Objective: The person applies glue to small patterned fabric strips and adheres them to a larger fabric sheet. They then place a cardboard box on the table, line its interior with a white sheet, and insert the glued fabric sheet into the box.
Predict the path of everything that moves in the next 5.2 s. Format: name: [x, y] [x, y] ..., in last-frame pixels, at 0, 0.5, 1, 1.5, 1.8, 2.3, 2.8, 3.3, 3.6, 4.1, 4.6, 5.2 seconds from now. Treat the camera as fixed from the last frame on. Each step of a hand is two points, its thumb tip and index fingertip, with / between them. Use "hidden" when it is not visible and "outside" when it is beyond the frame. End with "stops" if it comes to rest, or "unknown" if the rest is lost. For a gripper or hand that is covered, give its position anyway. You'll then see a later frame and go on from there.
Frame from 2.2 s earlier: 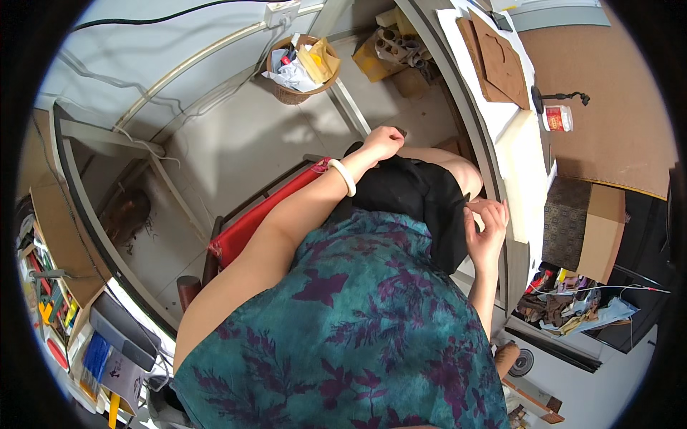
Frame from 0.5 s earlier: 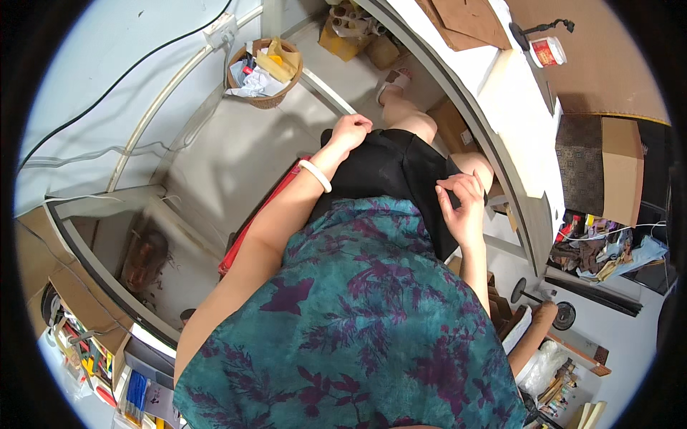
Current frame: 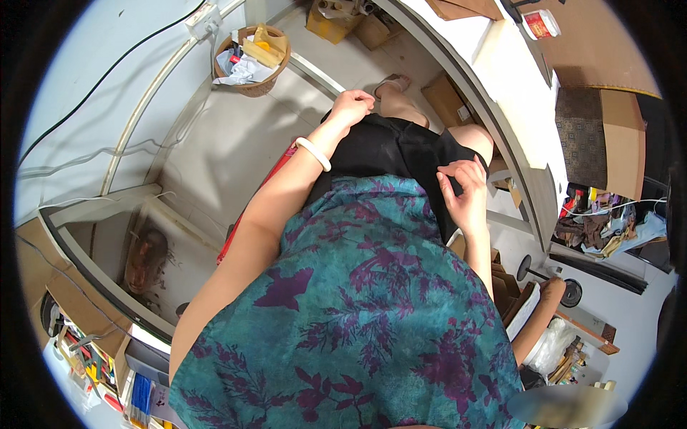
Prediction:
yellow foam block with cutouts: [509, 86] [509, 86] [509, 86] [513, 95] [509, 94] [506, 95] [490, 95] [492, 96] [492, 94] [496, 94] [517, 97] [534, 77]
left hand: [373, 102]/[375, 102] [378, 108]/[381, 108] [420, 96]/[403, 112] [495, 19]/[484, 19] [505, 40]/[494, 29] [499, 55]/[497, 33] [608, 171]/[618, 176] [610, 235]/[617, 236] [605, 225]/[612, 224] [554, 102]/[563, 89] [506, 64]/[501, 44] [470, 4]/outside
right hand: [441, 176]/[444, 172] [439, 188]/[443, 186] [494, 178]/[501, 175] [554, 143]/[552, 139] [546, 140]/[549, 134] [543, 140]/[544, 134] [551, 145]/[544, 139] [550, 145]/[545, 140] [549, 144]/[544, 139] [551, 146]/[545, 139] [547, 149]/[548, 145] [542, 153]/[545, 151]

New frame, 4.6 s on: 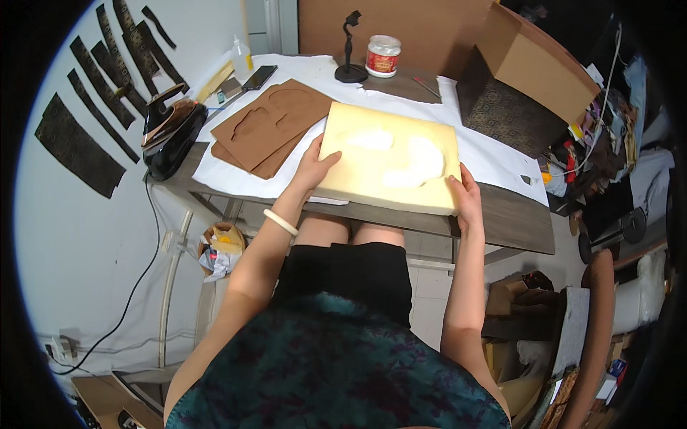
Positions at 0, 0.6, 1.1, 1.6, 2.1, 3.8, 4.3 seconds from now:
yellow foam block with cutouts: [390, 158] [404, 117] stops
small dark patterned fabric strip: hidden hidden [254, 138] [255, 133] [301, 124] [368, 152] [360, 151]
left hand: [340, 153]/[333, 136] [294, 125]/[285, 117] [295, 144]/[280, 132] [252, 136]/[243, 135] [278, 138]/[276, 136] [363, 156]/[372, 165] [355, 155]/[363, 165]
right hand: [451, 175]/[459, 164] [470, 170]/[475, 164] [471, 172]/[476, 168] [470, 173]/[475, 169] [415, 162]/[418, 156] [377, 142]/[372, 143] [386, 137]/[370, 148]

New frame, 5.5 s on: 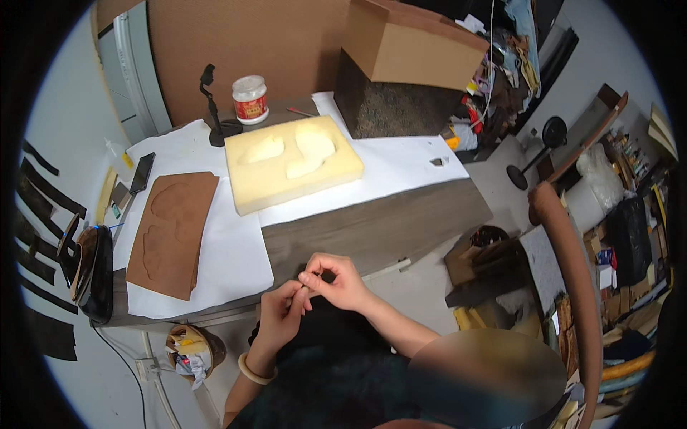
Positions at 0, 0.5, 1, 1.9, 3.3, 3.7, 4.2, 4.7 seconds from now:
small dark patterned fabric strip: [305, 286] [306, 294] [311, 301] [280, 286] [279, 266] [276, 266] [268, 267] [228, 259]
left hand: [305, 290]/[311, 296] [303, 297]/[308, 300] [312, 308]/[315, 312] [270, 299]/[276, 295] [263, 282]/[276, 276] [266, 284]/[273, 285] [270, 281]/[271, 281] [234, 273]/[230, 269]
right hand: [301, 276]/[311, 280] [315, 272]/[317, 285] [316, 285]/[327, 291] [298, 263]/[301, 269] [278, 254]/[284, 261] [275, 254]/[282, 263] [265, 266]/[282, 273] [227, 247]/[235, 252]

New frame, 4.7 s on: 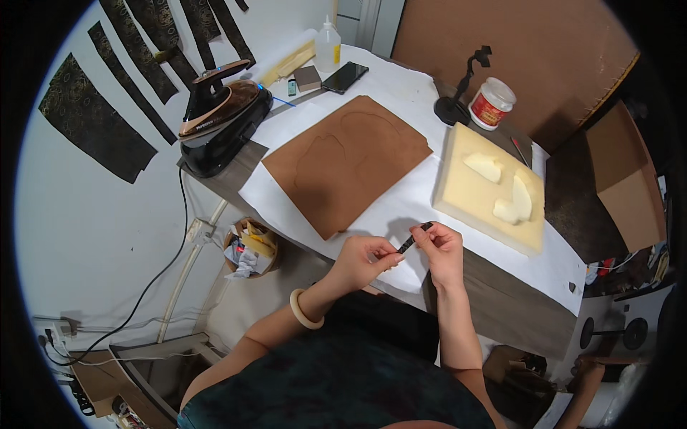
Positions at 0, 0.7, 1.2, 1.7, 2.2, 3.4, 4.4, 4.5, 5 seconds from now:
small dark patterned fabric strip: [408, 242] [400, 247] [410, 249] [410, 249] [410, 249] [418, 251] stops
clear glue bottle with yellow label: [327, 48] [324, 43] [384, 115] [477, 339] [497, 316] [488, 277] [484, 252] [482, 253] [478, 257]
left hand: [399, 257]/[396, 248] [337, 44]/[305, 37] [387, 116]/[375, 90] [466, 330]/[466, 309] [419, 320]/[427, 282] [403, 258]/[412, 255] stops
right hand: [413, 229]/[416, 239] [408, 235]/[414, 236] [427, 251]/[441, 235] [438, 349]/[503, 312] [477, 327]/[500, 305] [475, 276]/[500, 260] [468, 255]/[490, 234] [466, 254]/[487, 235] [465, 253]/[484, 239]

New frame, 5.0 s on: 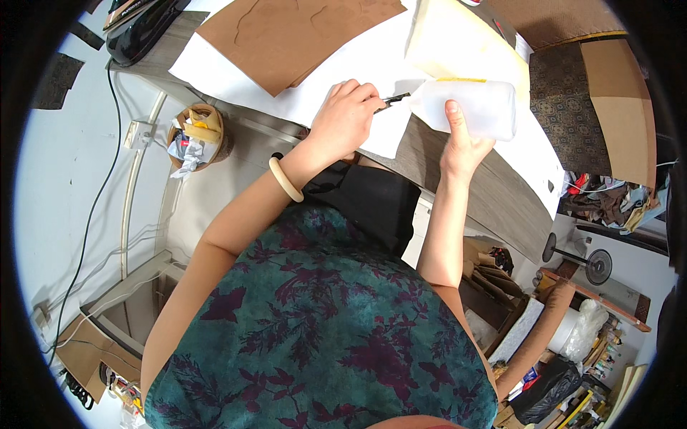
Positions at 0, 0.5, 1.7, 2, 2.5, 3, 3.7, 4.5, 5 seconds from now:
small dark patterned fabric strip: [388, 103] [387, 103] [391, 101] [384, 101] [387, 102] [388, 102] [394, 101] [426, 124] [431, 116]
clear glue bottle with yellow label: [465, 107] [464, 113] [467, 123] [481, 120] [528, 150] [521, 158] stops
left hand: [369, 112]/[381, 107] [367, 112]/[380, 107] [368, 110]/[379, 108] [364, 111]/[379, 106] [365, 111]/[379, 106] [367, 109]/[380, 103] [376, 107]/[377, 103] [417, 111]/[424, 123] [419, 117]/[423, 120]
right hand: [448, 100]/[470, 92] [447, 106]/[475, 96] [444, 112]/[478, 105] [486, 114]/[503, 109] [539, 154]/[530, 126] [475, 121]/[463, 105] [404, 108]/[404, 90] [456, 119]/[454, 107] [454, 112]/[452, 103]

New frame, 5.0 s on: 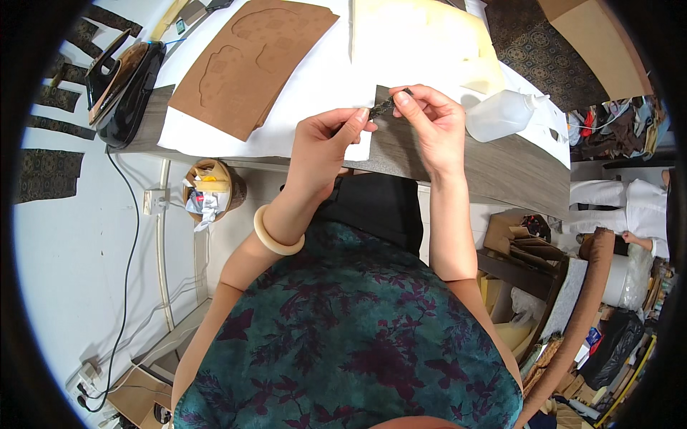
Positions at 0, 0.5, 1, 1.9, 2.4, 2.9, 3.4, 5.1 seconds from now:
right hand: [397, 97]/[393, 89] [374, 107]/[377, 115] [388, 94]/[381, 90] [381, 102]/[377, 95] [381, 102]/[377, 93] [393, 92]/[386, 95] [385, 101]/[383, 112] [376, 101]/[380, 96]

